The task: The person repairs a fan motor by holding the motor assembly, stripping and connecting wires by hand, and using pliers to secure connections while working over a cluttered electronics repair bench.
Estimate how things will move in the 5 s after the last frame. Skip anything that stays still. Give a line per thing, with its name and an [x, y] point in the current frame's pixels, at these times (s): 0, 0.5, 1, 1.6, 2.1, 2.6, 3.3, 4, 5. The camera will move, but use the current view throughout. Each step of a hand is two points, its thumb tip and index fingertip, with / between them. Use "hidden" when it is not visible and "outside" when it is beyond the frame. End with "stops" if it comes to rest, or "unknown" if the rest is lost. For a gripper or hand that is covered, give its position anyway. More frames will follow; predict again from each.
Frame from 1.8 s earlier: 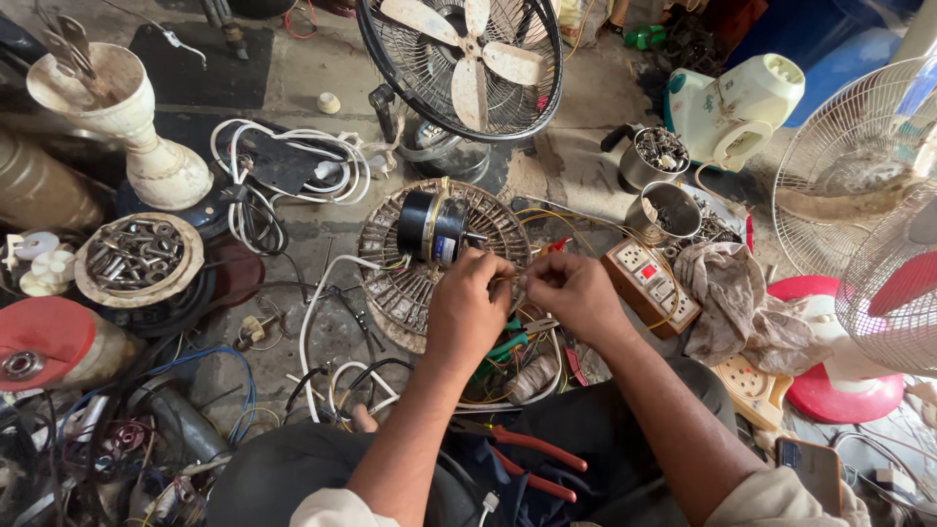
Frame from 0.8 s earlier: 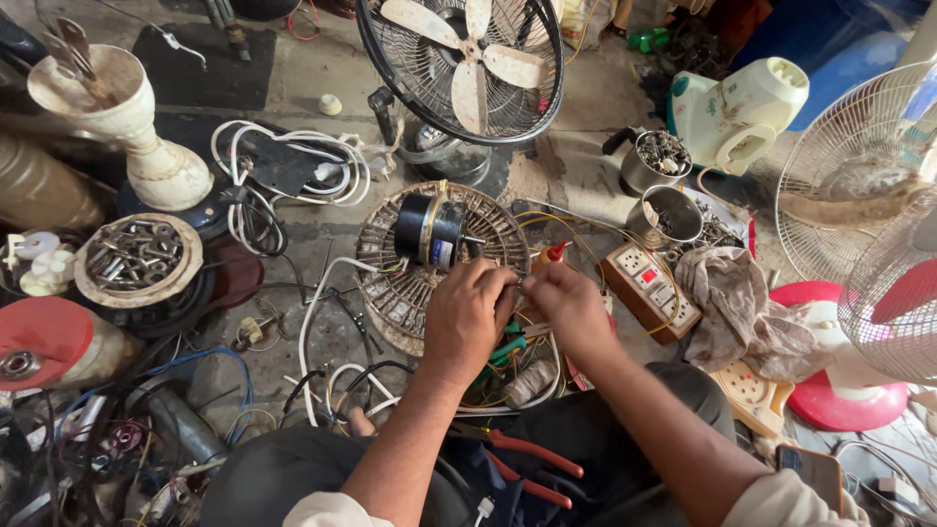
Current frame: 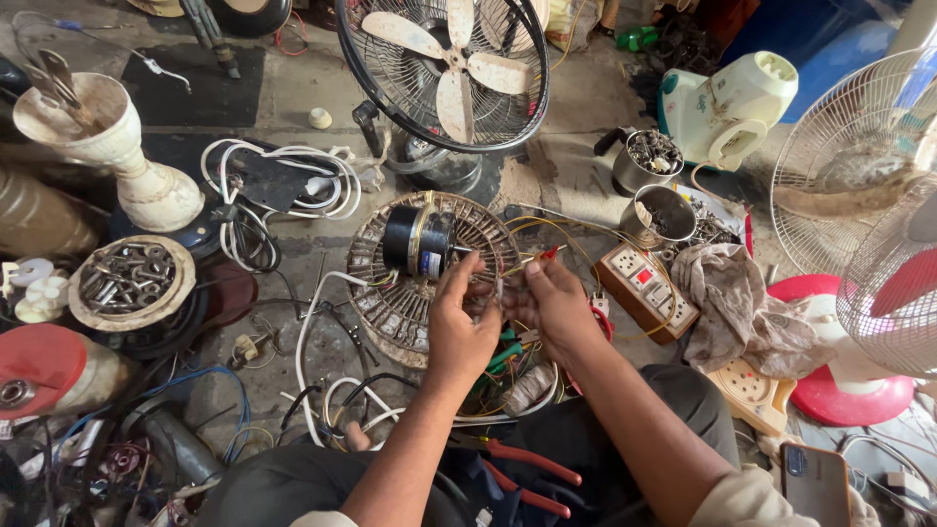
silver cylindrical capacitor: [480, 290] [485, 299] [475, 296] [479, 302] [463, 213] [477, 204] [484, 214] [491, 223] [473, 221]
white motor cable: [302, 354] [301, 354] [493, 349] [459, 371] [460, 358] [499, 341] [473, 311] [446, 233] [307, 303]
left hand: [495, 299]/[476, 250] [492, 323]/[474, 307] [477, 322]/[454, 289] [447, 281]/[394, 238] [432, 265]/[368, 229] [515, 369]/[491, 332] [466, 343]/[451, 332] [345, 226]/[350, 218] [489, 387]/[485, 375]
right hand: [533, 264]/[521, 272] [526, 271]/[521, 274] [534, 294]/[534, 284] [521, 298]/[520, 295] [483, 189]/[477, 188] [490, 257]/[499, 256] [516, 197]/[513, 205] [488, 227]/[484, 226] [575, 317]/[567, 308]

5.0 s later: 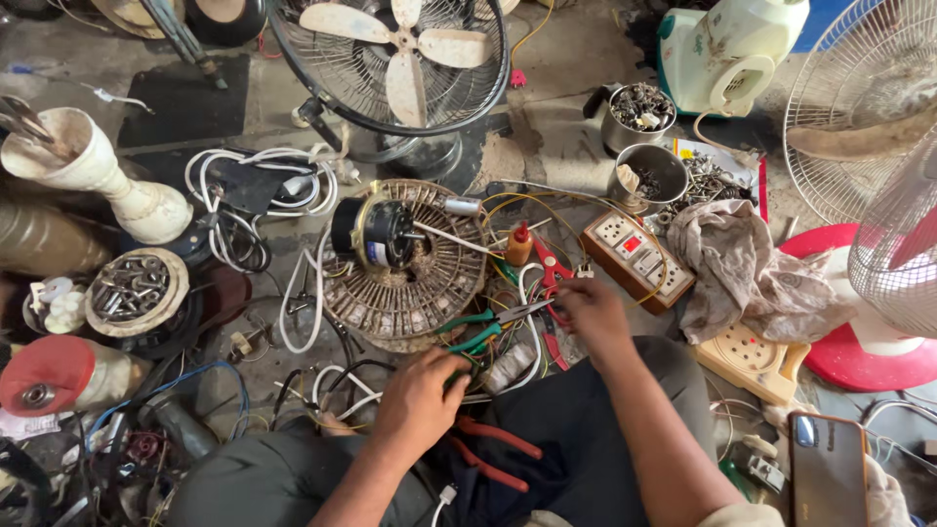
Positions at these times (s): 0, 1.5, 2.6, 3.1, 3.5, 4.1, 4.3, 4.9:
black test lead with two tan probes: [351, 372] [351, 372] [523, 316] [419, 346] [393, 336] [355, 363] [310, 370] [336, 366]
left hand: [463, 378]/[460, 366] [253, 407]/[251, 402] [247, 378]/[276, 375] [424, 352]/[442, 353] [394, 349]/[408, 335] [345, 375]/[332, 401] [308, 385]/[318, 387] [348, 385]/[332, 379]
right hand: [565, 298]/[559, 289] [449, 393]/[441, 386] [554, 332]/[541, 336] [495, 390]/[494, 366] [592, 283]/[604, 279] [642, 232]/[647, 223] [628, 213]/[634, 214] [610, 217]/[627, 212]

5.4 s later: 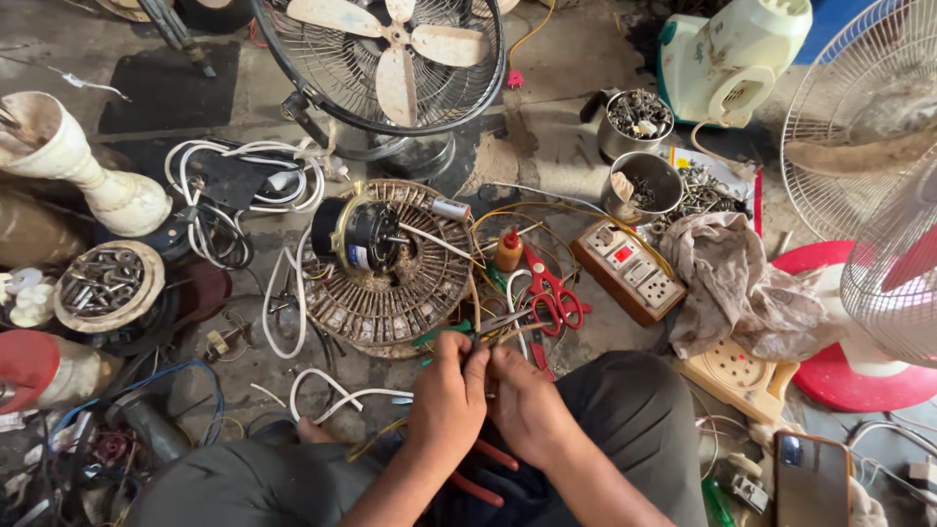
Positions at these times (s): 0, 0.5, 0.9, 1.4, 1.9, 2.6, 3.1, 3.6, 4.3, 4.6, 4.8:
black test lead with two tan probes: [477, 343] [476, 303] [470, 291] [468, 293] [469, 301] [471, 298] [474, 297] [468, 296] [468, 295] [468, 299] [416, 319]
left hand: [482, 349]/[467, 347] [473, 313]/[465, 305] [472, 301]/[463, 296] [467, 307]/[457, 302] [472, 310]/[462, 300] [470, 311]/[463, 305] [475, 308]/[466, 301] [467, 305]/[459, 299] [466, 305]/[457, 299] [465, 312]/[459, 305] [411, 336]/[407, 326]
right hand: [500, 351]/[484, 356] [540, 296]/[522, 309] [534, 298]/[519, 313] [542, 298]/[523, 307] [547, 298]/[526, 304] [544, 306]/[531, 304] [542, 303]/[530, 296] [537, 304]/[528, 293] [538, 305]/[528, 298] [544, 305]/[532, 297] [567, 301]/[548, 290]

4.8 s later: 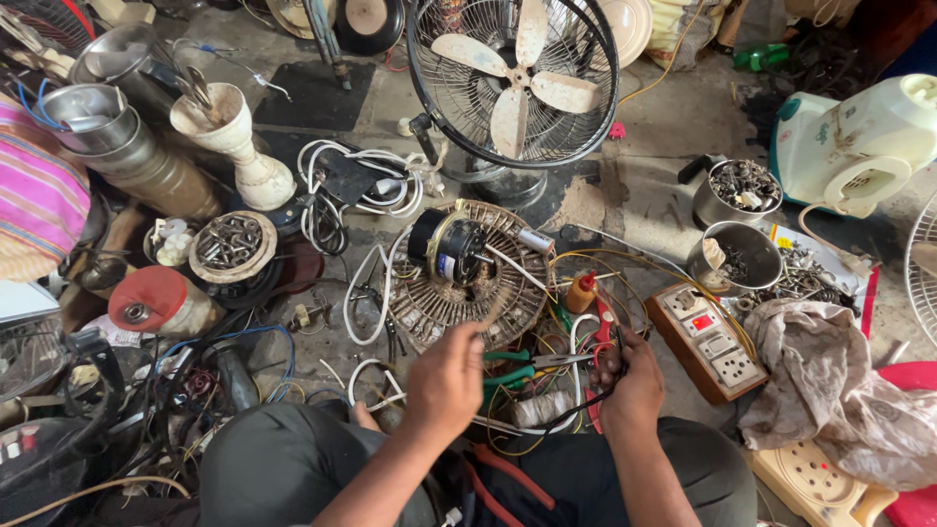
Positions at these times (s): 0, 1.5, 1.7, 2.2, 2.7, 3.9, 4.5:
black test lead with two tan probes: [485, 328] [412, 295] [407, 296] [407, 295] [408, 295] [495, 365] [348, 327]
left hand: [481, 341]/[478, 331] [406, 305]/[407, 289] [403, 304]/[404, 288] [402, 303]/[402, 287] [403, 304]/[405, 287] [489, 371]/[491, 370] [348, 331]/[355, 328]
right hand: [637, 344]/[618, 329] [536, 343]/[532, 315] [599, 359]/[597, 332] [605, 361]/[598, 335] [612, 360]/[606, 338] [510, 389]/[516, 373] [686, 316]/[715, 289]

